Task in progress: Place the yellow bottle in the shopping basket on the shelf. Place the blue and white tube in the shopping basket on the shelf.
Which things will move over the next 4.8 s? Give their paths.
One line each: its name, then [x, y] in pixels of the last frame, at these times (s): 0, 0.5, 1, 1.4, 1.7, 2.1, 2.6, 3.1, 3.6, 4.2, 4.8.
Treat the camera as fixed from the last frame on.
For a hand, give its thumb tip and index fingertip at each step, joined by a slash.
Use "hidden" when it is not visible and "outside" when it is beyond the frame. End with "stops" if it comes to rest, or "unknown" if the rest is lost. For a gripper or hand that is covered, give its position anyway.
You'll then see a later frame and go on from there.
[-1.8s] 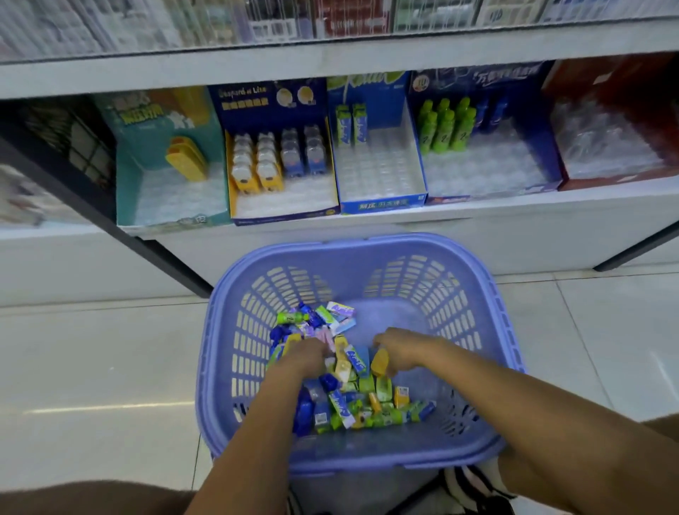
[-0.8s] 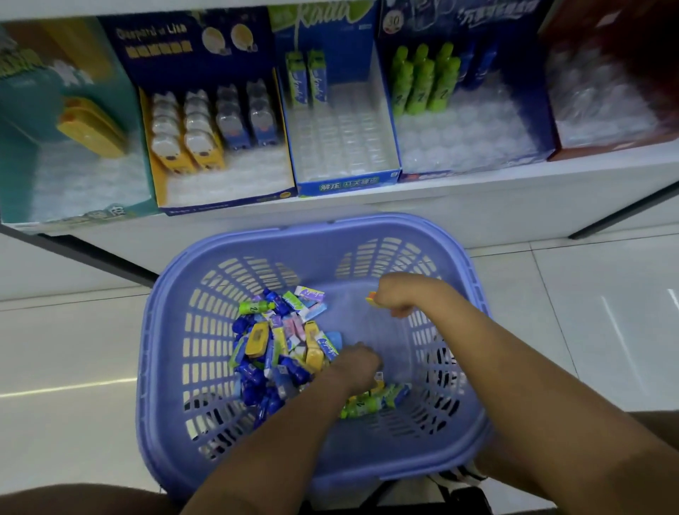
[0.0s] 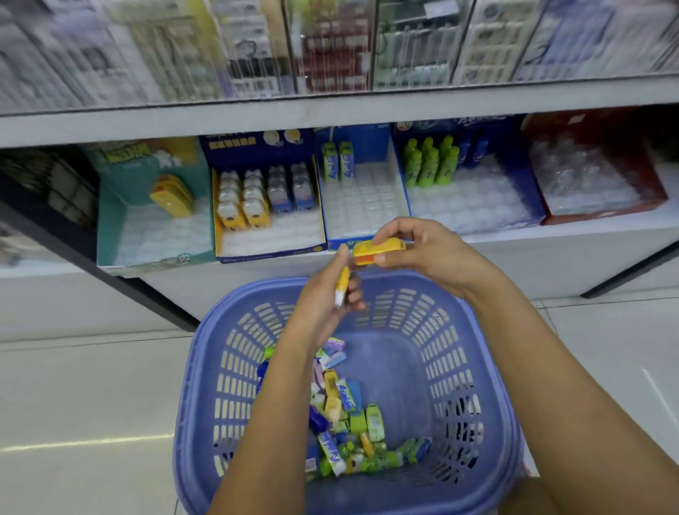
flat yellow case: [378, 251] [264, 240] [171, 201] [166, 210] [173, 212] [166, 209] stops
small yellow bottle with white cap: [342, 287] [212, 255] [138, 284] [138, 283] [143, 268] [152, 256] [226, 208] [226, 223] [220, 224] [227, 226] [227, 226]
blue, white and green Kada tube: [419, 449] [419, 449] [419, 449] [419, 449] [419, 449] [419, 449] [419, 449] [419, 449] [419, 449] [419, 449] [409, 432]
left hand: [349, 250]/[362, 269] [241, 227]/[250, 250] [126, 261]/[147, 256] [125, 277]/[146, 255] [144, 268]/[142, 243] [143, 252]/[150, 243] [225, 248]/[228, 235] [231, 263]/[228, 241] [223, 262]/[233, 257] [371, 454]/[379, 446] [368, 454]/[382, 442]
right hand: [376, 264]/[374, 246] [245, 252]/[235, 232] [169, 202]/[162, 181] [155, 201]/[155, 188] [168, 202]/[158, 177] [187, 267]/[151, 236] [225, 205]/[228, 190] [218, 218]/[223, 209] [216, 218]/[217, 206] [429, 439]/[405, 424] [409, 441]/[424, 433]

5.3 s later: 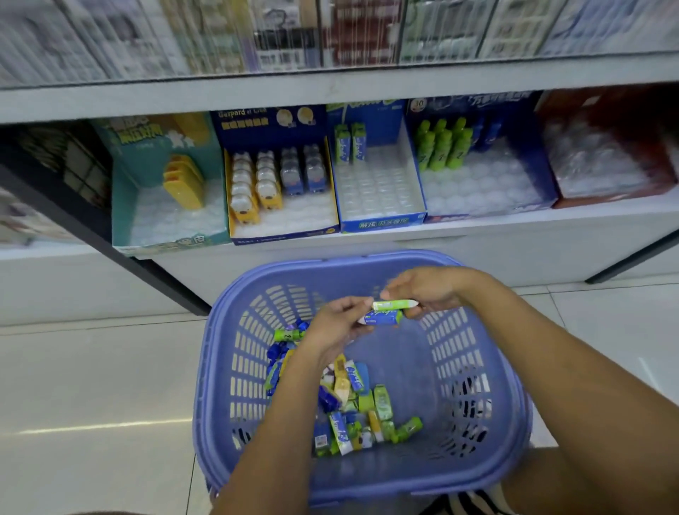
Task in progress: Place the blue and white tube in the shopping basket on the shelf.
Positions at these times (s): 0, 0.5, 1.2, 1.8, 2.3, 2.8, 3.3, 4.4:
blue, white and green Kada tube: [395, 305] [385, 217] [383, 146] [346, 146] stops
blue, white and green Kada tube: [381, 317] [335, 242] [321, 210] [303, 209] [307, 212] [324, 193] [365, 142] [360, 152]
left hand: [371, 302]/[377, 306] [323, 240]/[342, 239] [318, 217]/[330, 211] [305, 214]/[300, 204] [309, 217]/[306, 207] [324, 203]/[321, 193] [385, 243]/[376, 198] [349, 395]/[364, 370]
right hand: [380, 296]/[394, 306] [374, 214]/[369, 222] [371, 128]/[361, 135] [347, 146]/[349, 126] [344, 142]/[347, 138] [322, 191]/[319, 178] [371, 135]/[370, 125] [384, 403]/[387, 390]

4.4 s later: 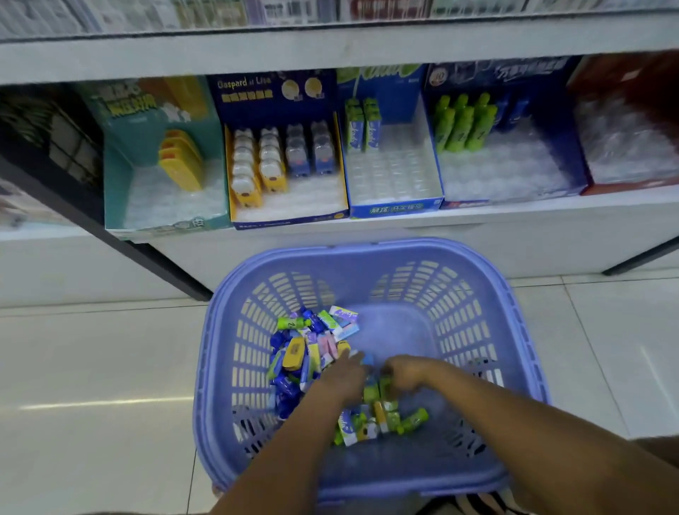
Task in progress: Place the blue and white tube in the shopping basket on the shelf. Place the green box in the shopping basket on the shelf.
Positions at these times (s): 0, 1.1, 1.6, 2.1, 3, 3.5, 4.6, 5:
flat lime green case: [388, 393] [385, 348] [320, 249] [156, 222] [123, 151] [132, 158] stops
flat lime green case: [370, 392] hidden [279, 248] [106, 231] [109, 230] [121, 229] [123, 185] [152, 158]
left hand: [354, 388]/[370, 363] [377, 338]/[378, 334] [300, 242]/[318, 244] [134, 211]/[153, 207] [134, 224]/[141, 230] [141, 225]/[147, 226] [137, 203]/[116, 183] [201, 214]/[174, 191]
right hand: [390, 397]/[393, 384] [384, 340]/[391, 338] [320, 224]/[328, 225] [168, 237]/[176, 215] [131, 147]/[129, 132] [138, 150]/[133, 134] [123, 192]/[109, 174] [152, 153]/[147, 133]

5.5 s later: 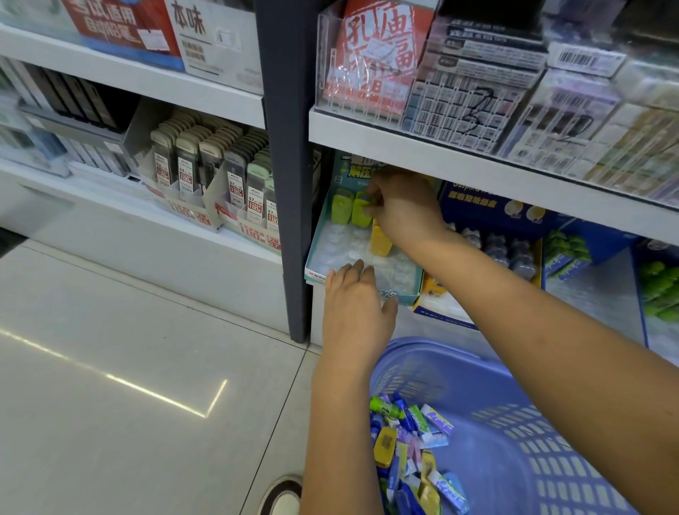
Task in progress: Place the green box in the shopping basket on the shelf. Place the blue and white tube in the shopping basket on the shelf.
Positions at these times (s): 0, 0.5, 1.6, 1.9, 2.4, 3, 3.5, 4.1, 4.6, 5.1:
blue, white and green Kada tube: [449, 492] [449, 492] [449, 492] [437, 482] [483, 451] [665, 323] [575, 269] [559, 269] stops
blue, white and green Kada tube: [419, 418] [419, 418] [419, 418] [436, 410] [474, 393] [545, 360] [557, 339] [556, 334] [578, 319] [607, 263]
left hand: [391, 285]/[369, 252] [390, 285]/[370, 253] [423, 477]/[417, 459] [426, 433]/[424, 408] [432, 413]/[415, 412] [525, 346]/[538, 357] [539, 342]/[550, 338] [553, 341]/[558, 333] [576, 328]/[568, 315] [606, 380]/[599, 335]
right hand: [370, 206]/[371, 193] [378, 190]/[379, 200] [464, 507]/[461, 464] [448, 483]/[439, 466] [480, 458]/[481, 446] [671, 323]/[678, 311] [583, 266]/[584, 255] [570, 266]/[569, 263] [610, 305]/[602, 298] [628, 257]/[634, 252]

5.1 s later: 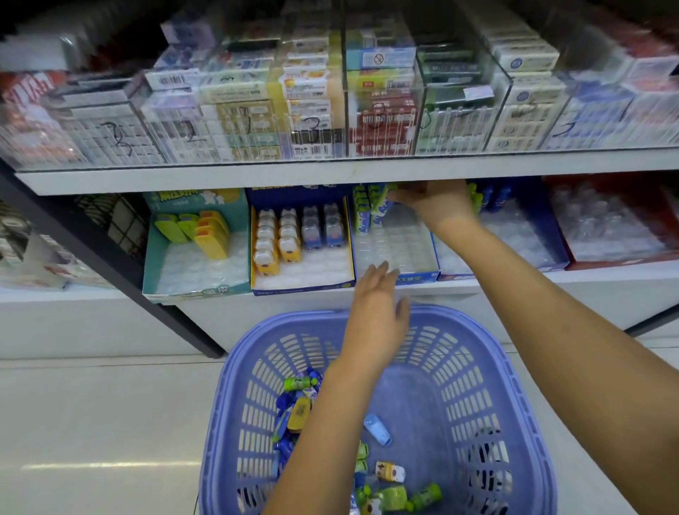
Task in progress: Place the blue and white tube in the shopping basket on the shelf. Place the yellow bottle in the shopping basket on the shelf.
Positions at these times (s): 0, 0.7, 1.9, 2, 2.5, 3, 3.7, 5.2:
blue, white and green Kada tube: [383, 202] [377, 219] stops
small yellow bottle with white cap: [390, 471] [390, 471] [385, 478] [387, 475] [375, 396] [369, 331] [292, 255] hidden
flat yellow case: [299, 414] [299, 414] [299, 414] [299, 414] [312, 386] [328, 352] [256, 304] [209, 252]
left hand: [402, 294]/[394, 260] [399, 307]/[394, 263] [357, 446]/[353, 426] [357, 443]/[351, 427] [308, 410]/[303, 399] [322, 327]/[339, 341] [256, 301]/[258, 285] [226, 290]/[216, 272]
right hand: [391, 193]/[398, 187] [375, 215]/[371, 205] [384, 483]/[391, 465] [389, 478]/[394, 462] [373, 402]/[378, 400] [368, 334]/[363, 317] [297, 257]/[291, 242] [204, 245]/[209, 249]

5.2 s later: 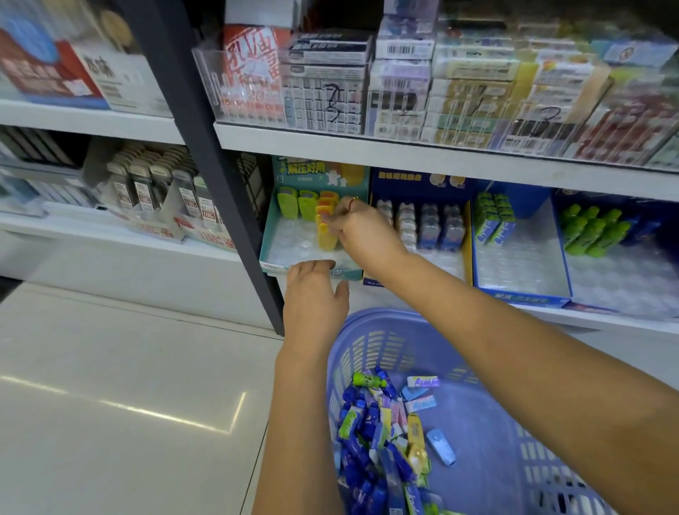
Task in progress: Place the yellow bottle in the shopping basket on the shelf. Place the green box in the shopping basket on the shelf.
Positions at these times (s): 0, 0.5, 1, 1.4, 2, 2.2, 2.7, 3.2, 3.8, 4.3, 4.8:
flat lime green case: outside outside outside outside [479, 450] [489, 430] [507, 387] [470, 286] [305, 212] [303, 219] hidden
flat lime green case: hidden hidden hidden hidden hidden hidden [448, 460] [406, 313] [288, 282] [270, 289] [284, 244]
left hand: [340, 275]/[329, 254] [327, 267]/[322, 250] [431, 436]/[437, 430] [417, 451]/[418, 439] [424, 454]/[424, 448] [422, 455]/[426, 451] [445, 458]/[447, 448] [403, 301]/[411, 302] [296, 282]/[293, 288] [281, 285]/[274, 290] [279, 255]/[278, 232]
right hand: [323, 226]/[329, 231] [340, 230]/[314, 207] [458, 486]/[450, 467] outside/[460, 510] [485, 459]/[503, 461] [494, 439]/[509, 443] [509, 388]/[504, 387] [475, 289]/[470, 269] [307, 211]/[305, 193] [310, 205]/[321, 192] [285, 245]/[268, 220]

